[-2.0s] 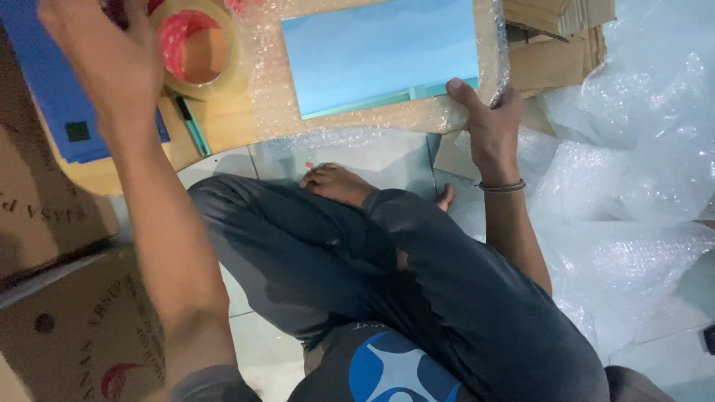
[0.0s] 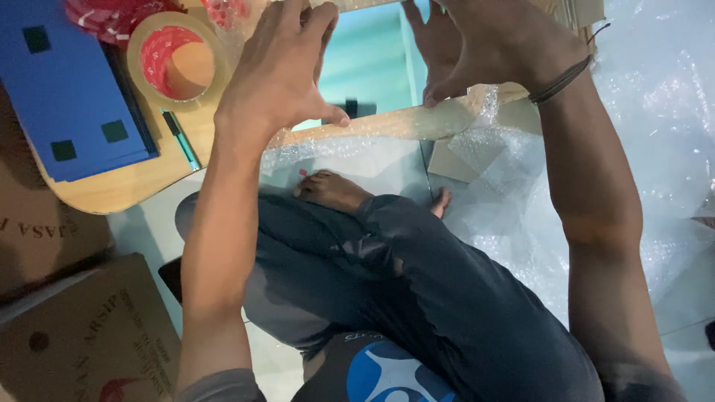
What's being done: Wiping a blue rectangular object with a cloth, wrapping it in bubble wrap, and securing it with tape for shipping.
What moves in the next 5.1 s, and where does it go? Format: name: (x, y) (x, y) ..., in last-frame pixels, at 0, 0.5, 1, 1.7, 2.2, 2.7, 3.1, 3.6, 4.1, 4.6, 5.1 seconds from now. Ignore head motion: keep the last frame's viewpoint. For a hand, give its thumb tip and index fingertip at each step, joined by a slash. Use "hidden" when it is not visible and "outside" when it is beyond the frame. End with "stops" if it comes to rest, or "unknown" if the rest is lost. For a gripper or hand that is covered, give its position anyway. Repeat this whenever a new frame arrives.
blue-backed rectangular mirror: (369, 61) (388, 56) (381, 125) (367, 51) (367, 51) (362, 56) (364, 57) (362, 56) (362, 58) (353, 54) (351, 53)
bubble wrap roll with loose end: (374, 128) (375, 105) (371, 108) (365, 113) (376, 117) (379, 121) (377, 121) (379, 118) (375, 117) (370, 116) (362, 116)
left hand: (337, 117)/(329, 26) (326, 57)/(329, 38) (291, 135)/(307, 131) (330, 87)/(329, 95) (335, 90)/(339, 98) (347, 114)/(335, 102) (342, 120)/(319, 54) (331, 112)/(308, 33) (334, 111)/(309, 41) (335, 161)/(326, 103) (318, 128)/(318, 113)

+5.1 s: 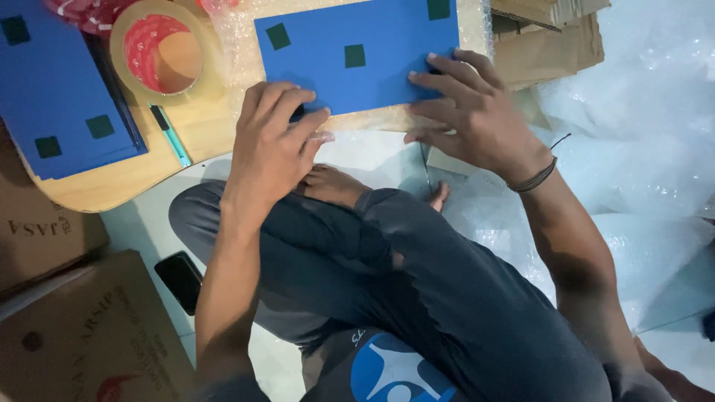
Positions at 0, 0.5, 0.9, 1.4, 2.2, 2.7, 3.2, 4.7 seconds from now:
blue-backed rectangular mirror: (359, 56) (358, 55) (360, 59) (361, 60) (355, 61) (352, 57) (346, 42) (343, 21)
bubble wrap roll with loose end: (369, 119) (366, 99) (364, 97) (363, 94) (367, 92) (366, 91) (363, 85) outside
left hand: (324, 132)/(324, 116) (319, 112)/(318, 112) (312, 96)/(302, 96) (310, 88)/(291, 83) (341, 113)/(327, 104) (338, 114)/(325, 103) (327, 103)/(321, 99) (333, 102)/(322, 90)
right hand: (410, 133)/(414, 106) (417, 88)/(420, 78) (416, 87)/(416, 74) (417, 85)/(418, 61) (417, 83)/(416, 73) (415, 83)/(414, 71) (413, 82)/(412, 72) (397, 97)/(405, 87)

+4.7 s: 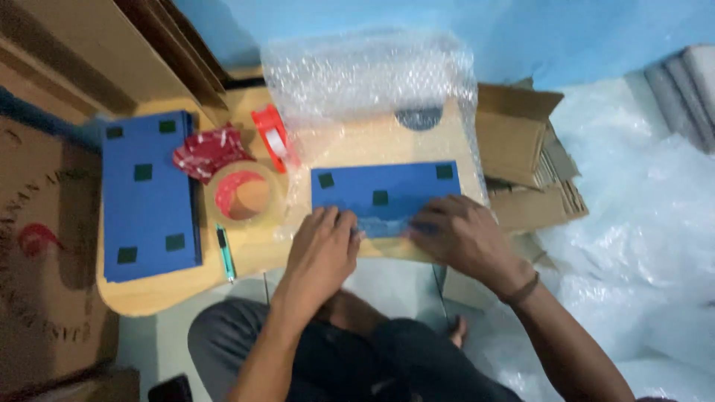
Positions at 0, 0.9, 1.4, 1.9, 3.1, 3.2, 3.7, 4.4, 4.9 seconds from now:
blue-backed rectangular mirror: (385, 199) (383, 197) (383, 178) stops
red tape dispenser: (273, 136) (273, 136) (273, 136) (269, 115) (373, 193) (371, 191) (371, 204) (371, 212) (379, 211)
left hand: (360, 238)/(352, 228) (364, 233)/(358, 227) (279, 138)/(259, 133) (291, 133)/(264, 119) (369, 205)/(375, 171) (367, 205)/(372, 172) (375, 216)/(382, 188) (377, 226)/(387, 196) (381, 226)/(391, 193)
right hand: (410, 235)/(416, 228) (401, 225)/(413, 226) (404, 222)/(416, 224) (402, 221)/(417, 225) (404, 221)/(416, 226) (405, 221)/(417, 225) (424, 193)/(415, 179) (404, 201)/(410, 199) (417, 200)/(422, 215)

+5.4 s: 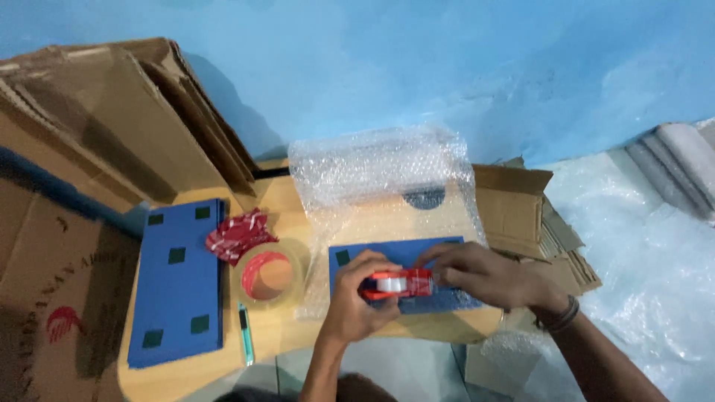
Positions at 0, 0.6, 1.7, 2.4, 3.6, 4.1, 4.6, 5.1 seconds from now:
red tape dispenser: (399, 284) (401, 275) (395, 280) (393, 280) (392, 273) (393, 280) (381, 273) (379, 263)
left hand: (398, 304)/(401, 273) (399, 300)/(400, 270) (391, 300)/(393, 271) (391, 298)/(390, 270) (386, 294)/(386, 264) (386, 296)/(386, 266) (372, 288)/(376, 258) (373, 279)/(371, 249)
right hand: (446, 275)/(435, 287) (435, 281)/(439, 290) (433, 279)/(444, 287) (431, 278)/(438, 282) (424, 271)/(432, 282) (425, 277)/(432, 286) (466, 265)/(461, 274) (423, 293)/(426, 269)

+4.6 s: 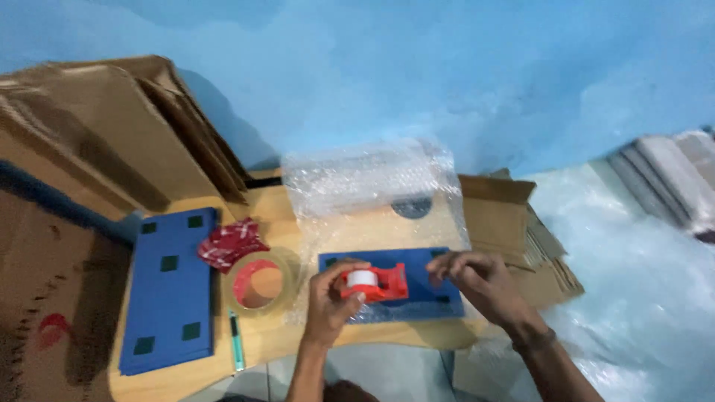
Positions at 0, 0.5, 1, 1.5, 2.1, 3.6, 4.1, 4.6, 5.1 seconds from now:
red tape dispenser: (373, 283) (372, 272) (345, 239) (276, 216) (271, 221) stops
left hand: (365, 297)/(368, 268) (366, 288)/(364, 259) (338, 255)/(322, 231) (265, 232)/(251, 203) (370, 252)/(376, 233) (397, 282)/(397, 293) (410, 288)/(400, 297) (412, 292)/(406, 297) (410, 292)/(398, 270)
right hand: (454, 274)/(450, 282) (414, 301)/(417, 278) (416, 304)/(410, 267) (417, 303)/(414, 268) (413, 303)/(409, 270) (424, 302)/(422, 276) (426, 305)/(426, 273) (426, 305)/(426, 271) (426, 304)/(427, 268)

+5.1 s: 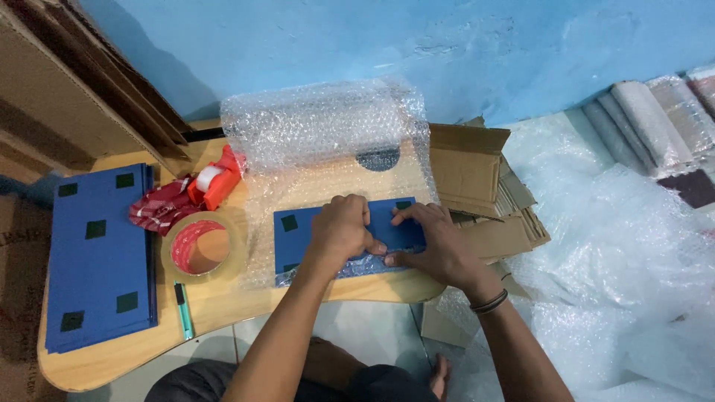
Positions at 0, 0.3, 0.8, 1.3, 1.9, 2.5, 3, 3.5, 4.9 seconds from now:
red tape dispenser: (217, 179) (217, 179) (217, 179) (217, 179) (217, 179) (217, 166) (278, 218) (333, 238) (330, 246)
left hand: (377, 250)/(363, 227) (383, 246)/(364, 230) (384, 252)/(368, 237) (384, 254)/(369, 243) (320, 214)/(322, 212) (219, 185)/(199, 157) (285, 247)/(246, 212) (335, 258)/(323, 225) (324, 263)/(312, 230)
right hand: (392, 261)/(393, 224) (392, 261)/(394, 223) (391, 262)/(394, 222) (399, 261)/(395, 219) (396, 264)/(391, 225) (394, 240)/(392, 229) (395, 228)/(393, 217) (359, 241)/(353, 222) (370, 247)/(372, 254)

